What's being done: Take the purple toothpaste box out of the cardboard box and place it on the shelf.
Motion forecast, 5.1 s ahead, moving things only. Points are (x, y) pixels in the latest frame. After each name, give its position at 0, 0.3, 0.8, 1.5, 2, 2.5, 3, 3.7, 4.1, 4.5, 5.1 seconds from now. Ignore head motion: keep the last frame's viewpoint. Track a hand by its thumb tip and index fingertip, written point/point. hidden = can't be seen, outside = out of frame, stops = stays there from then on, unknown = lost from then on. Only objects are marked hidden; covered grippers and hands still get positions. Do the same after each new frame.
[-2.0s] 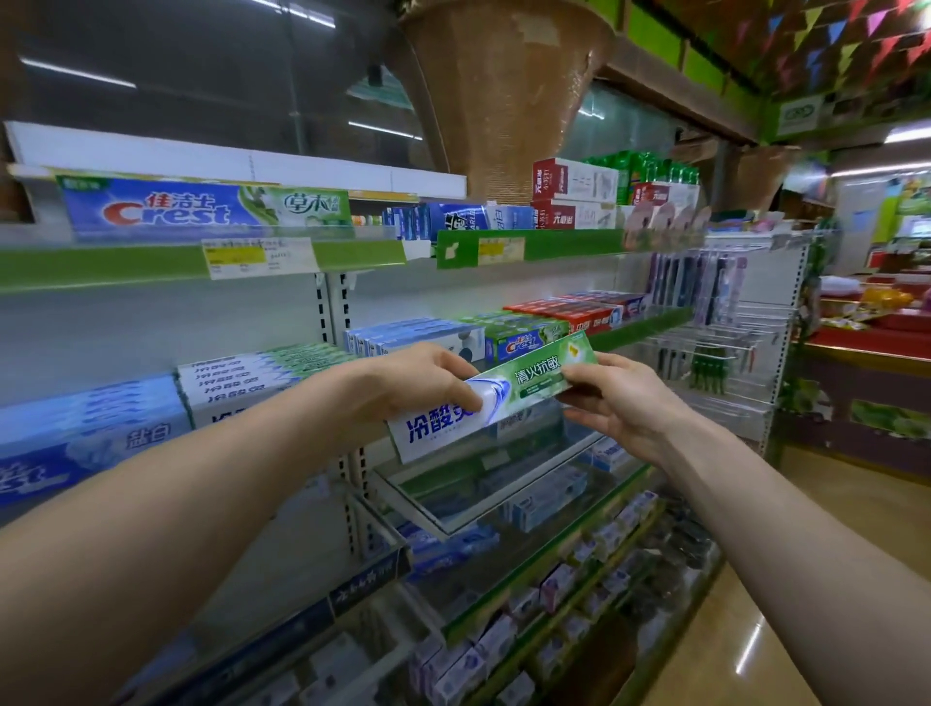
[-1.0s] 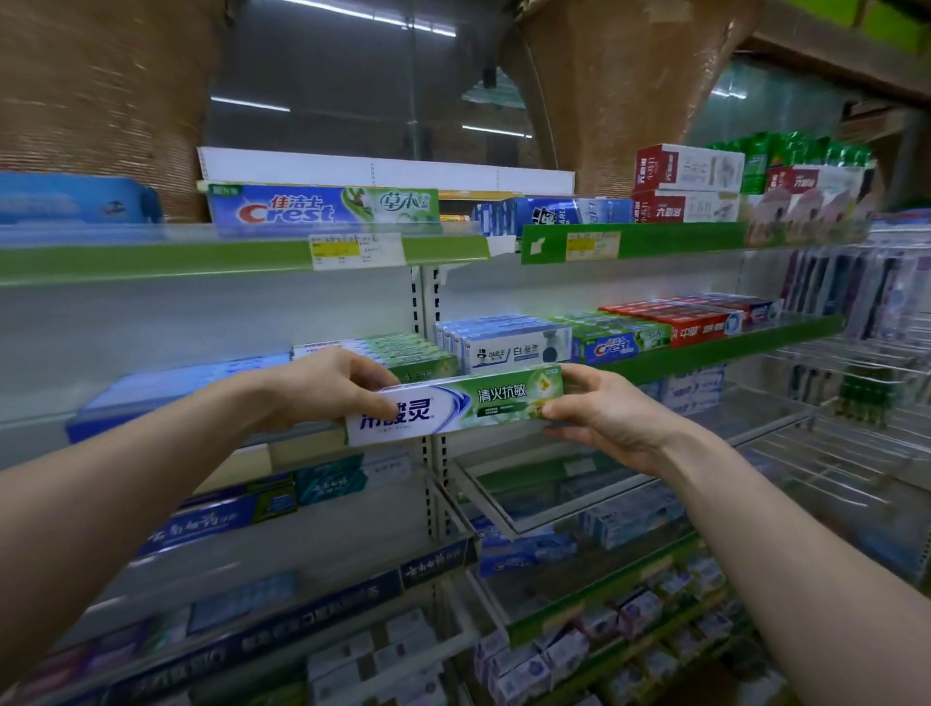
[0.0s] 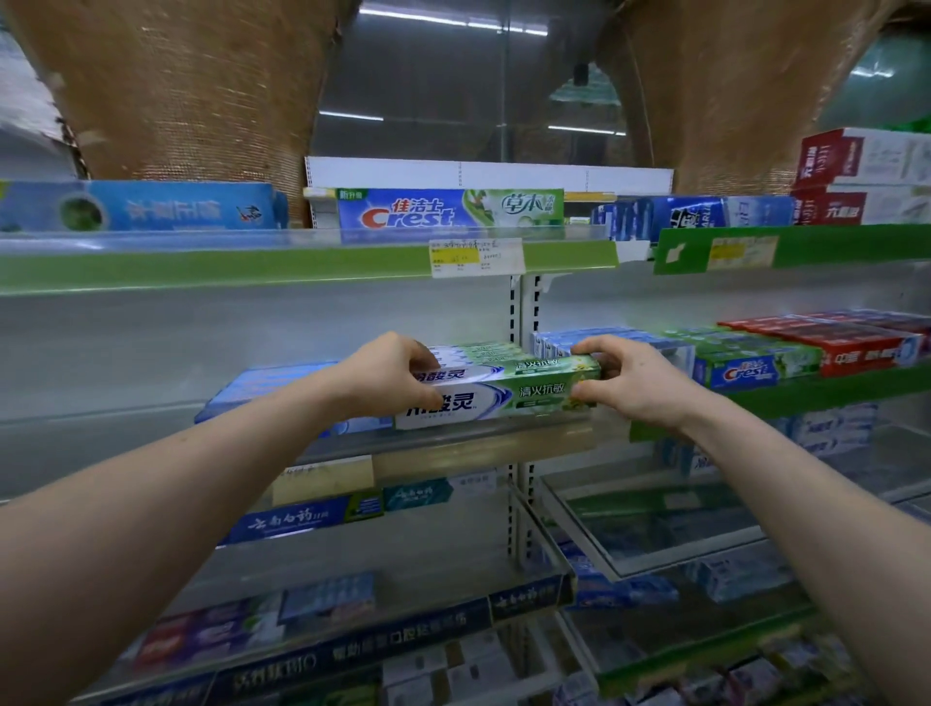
white and green toothpaste box: (498, 396) (490, 396) (483, 403) (484, 407) (480, 406) (477, 414) stops
left hand: (443, 396)/(437, 362) (441, 399)/(436, 372) (444, 402)/(444, 376) (420, 422)/(412, 412) (432, 395)/(437, 382) (426, 393)/(434, 381) (618, 427)/(618, 432) unknown
right hand: (569, 388)/(566, 348) (556, 390)/(553, 352) (560, 393)/(549, 362) (553, 393)/(543, 371) (537, 389)/(532, 366) (534, 386)/(516, 367) (655, 451)/(653, 452) unknown

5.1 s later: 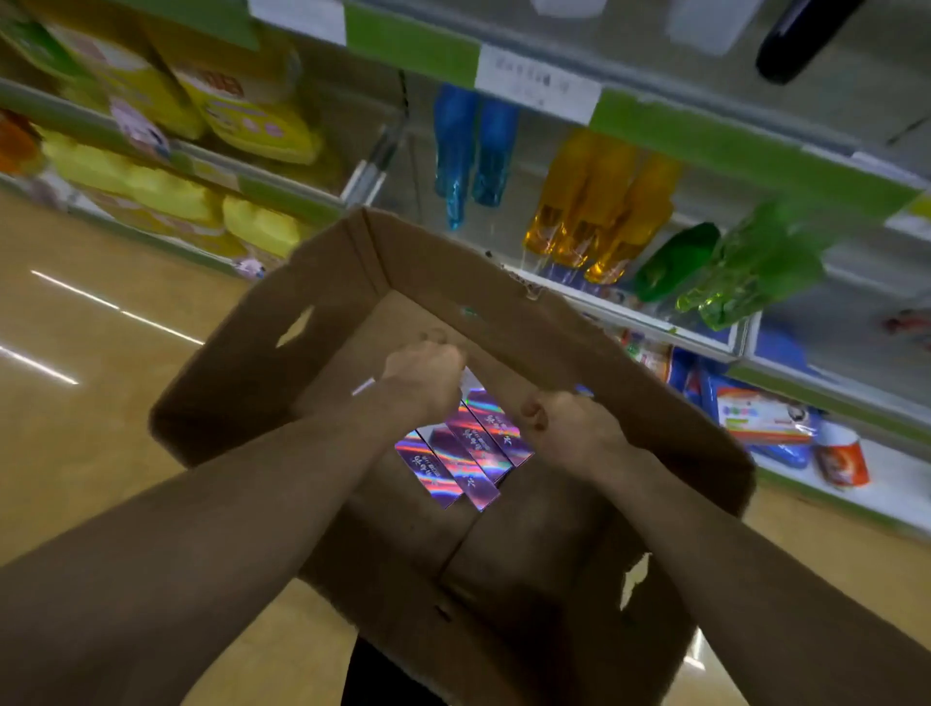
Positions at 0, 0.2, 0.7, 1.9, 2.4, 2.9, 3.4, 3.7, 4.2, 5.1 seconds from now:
purple and white toothpaste box: (492, 415) (492, 415) (484, 403) (268, 92) hidden hidden hidden hidden hidden hidden
left hand: (451, 380)/(458, 363) (458, 389)/(469, 367) (465, 402)/(478, 379) (224, 128)/outside unknown
right hand: (525, 425)/(522, 412) (506, 437)/(514, 415) (501, 447)/(510, 416) (418, 132)/(404, 46) unknown

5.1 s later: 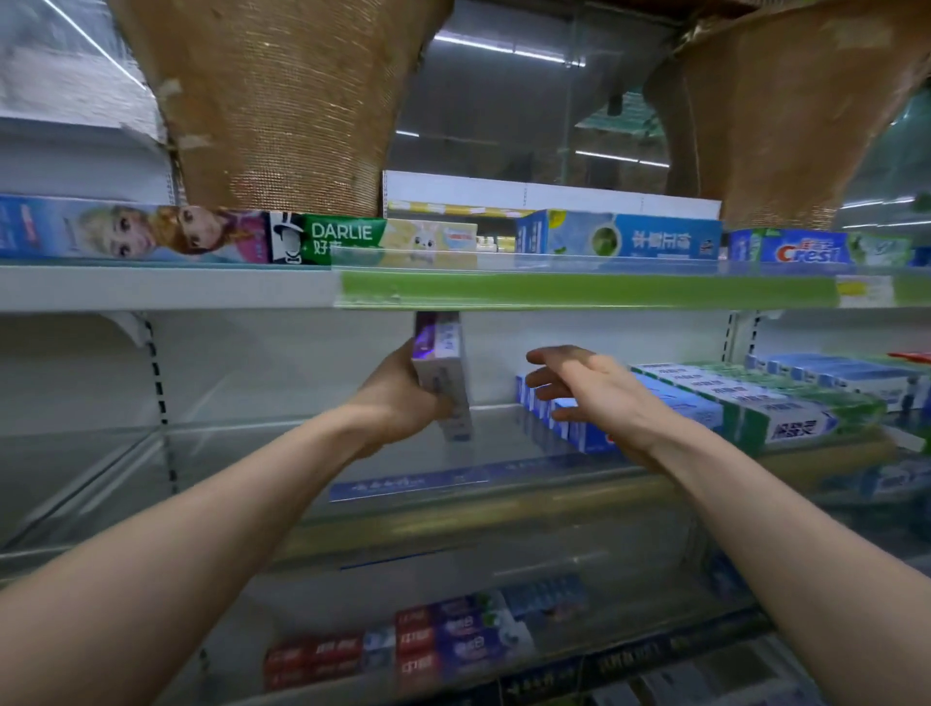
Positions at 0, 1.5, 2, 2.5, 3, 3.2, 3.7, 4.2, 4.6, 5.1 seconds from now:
purple and white toothpaste box: (442, 371) (461, 390) (462, 391) (456, 391) (456, 391) (456, 391) (456, 391) hidden hidden hidden
left hand: (455, 400)/(461, 368) (411, 391)/(391, 383) (431, 388)/(421, 368) (457, 367)/(452, 362) (510, 362)/(516, 362) (535, 369)/(541, 369) (700, 446)/(710, 443) outside unknown
right hand: (545, 351)/(522, 356) (503, 378)/(497, 368) (503, 366)/(493, 371) (499, 364)/(494, 369) (550, 368)/(550, 376) (579, 378)/(577, 387) (757, 473)/(751, 479) outside unknown

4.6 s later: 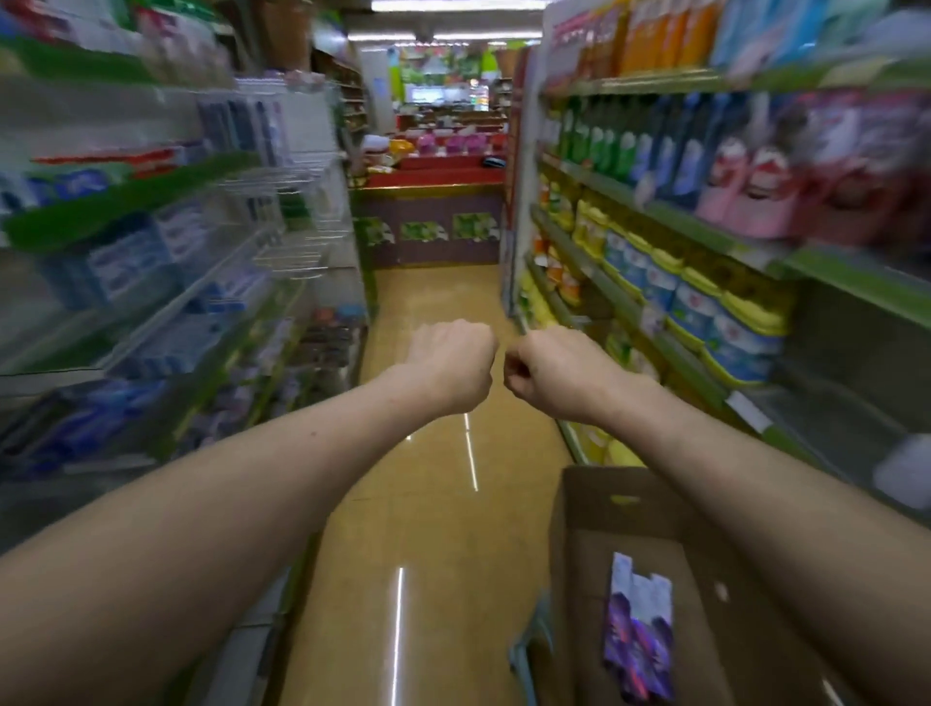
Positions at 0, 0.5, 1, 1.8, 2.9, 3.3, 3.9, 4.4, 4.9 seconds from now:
purple and white toothpaste box: (662, 633) (662, 633) (662, 633) (672, 618) (687, 619) (709, 560) (698, 386) (512, 259) (80, 223)
left hand: (483, 356)/(484, 364) (676, 448)/(675, 447) (692, 550)/(693, 551) (657, 628)/(668, 624) (673, 605)/(690, 606) (705, 557)/(711, 542) (686, 390)/(682, 365) (487, 267)/(485, 230) (27, 235)/(29, 181)
right hand: (509, 369)/(516, 382) (710, 461)/(706, 465) (735, 584)/(734, 593) (666, 655)/(682, 650) (695, 646)/(711, 646) (729, 585)/(744, 574) (747, 409)/(750, 386) (563, 260)/(553, 223) (140, 213)/(121, 151)

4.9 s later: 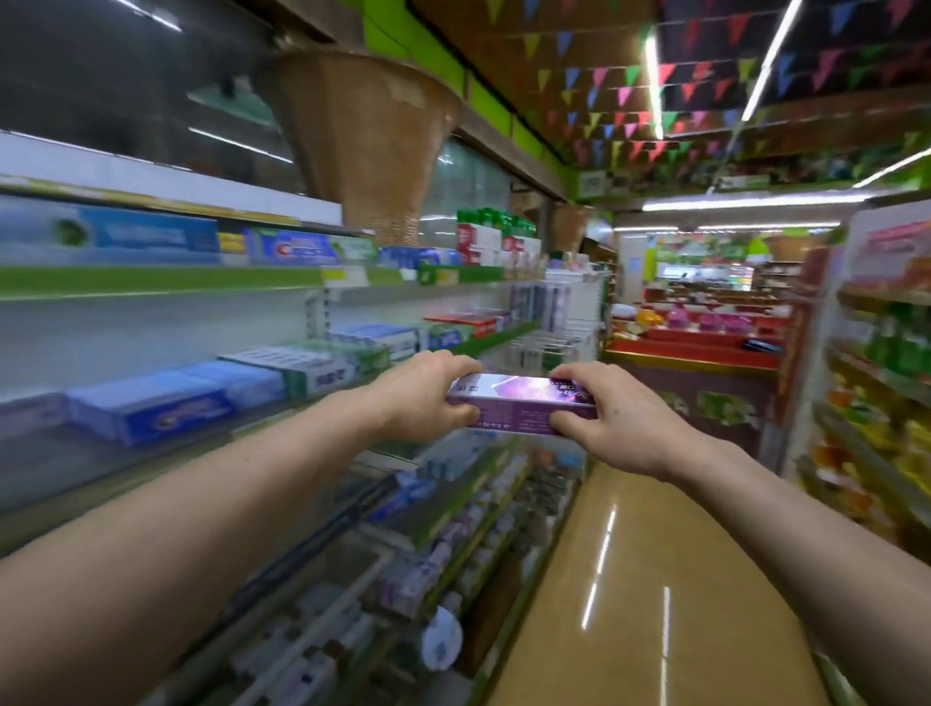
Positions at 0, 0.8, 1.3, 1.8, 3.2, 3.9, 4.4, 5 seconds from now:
purple and white toothpaste box: (505, 403) (172, 368) (123, 346) (34, 366) outside outside outside outside
left hand: (481, 407)/(484, 373) (132, 339)/(127, 354) (12, 341)/(17, 365) outside outside outside outside outside
right hand: (548, 410)/(543, 367) (231, 373)/(228, 341) (200, 327)/(205, 354) (134, 376)/(107, 355) outside (2, 412)/outside (13, 398)/(4, 392) (11, 387)/outside

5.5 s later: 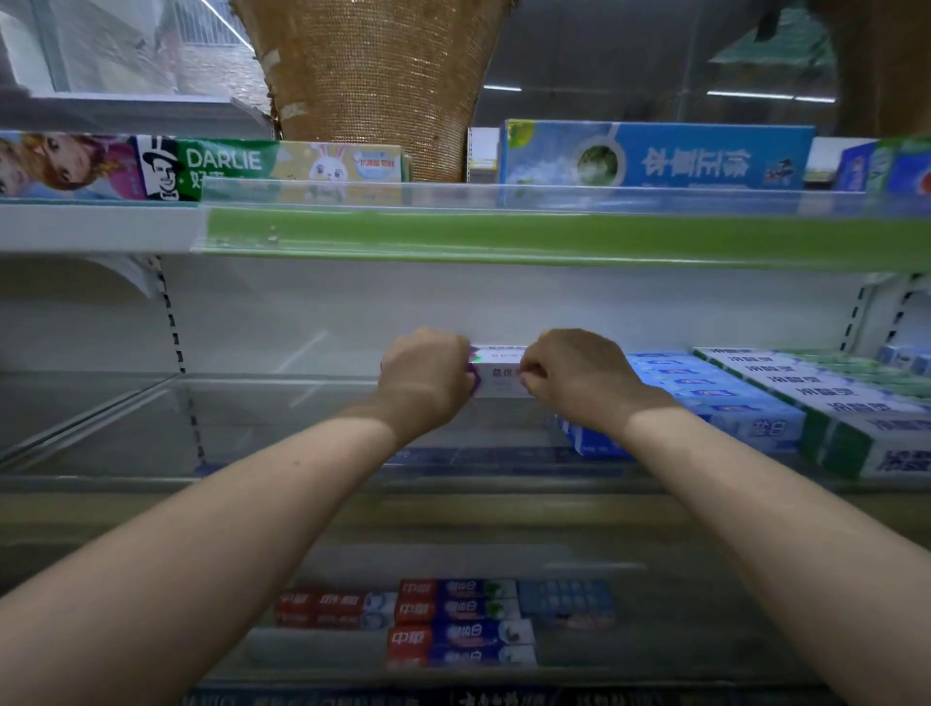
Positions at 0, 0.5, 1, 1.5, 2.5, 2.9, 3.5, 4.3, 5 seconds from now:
left hand: (472, 362)/(459, 357) (695, 399)/(688, 399) unknown
right hand: (525, 359)/(526, 368) (754, 425)/(746, 431) unknown

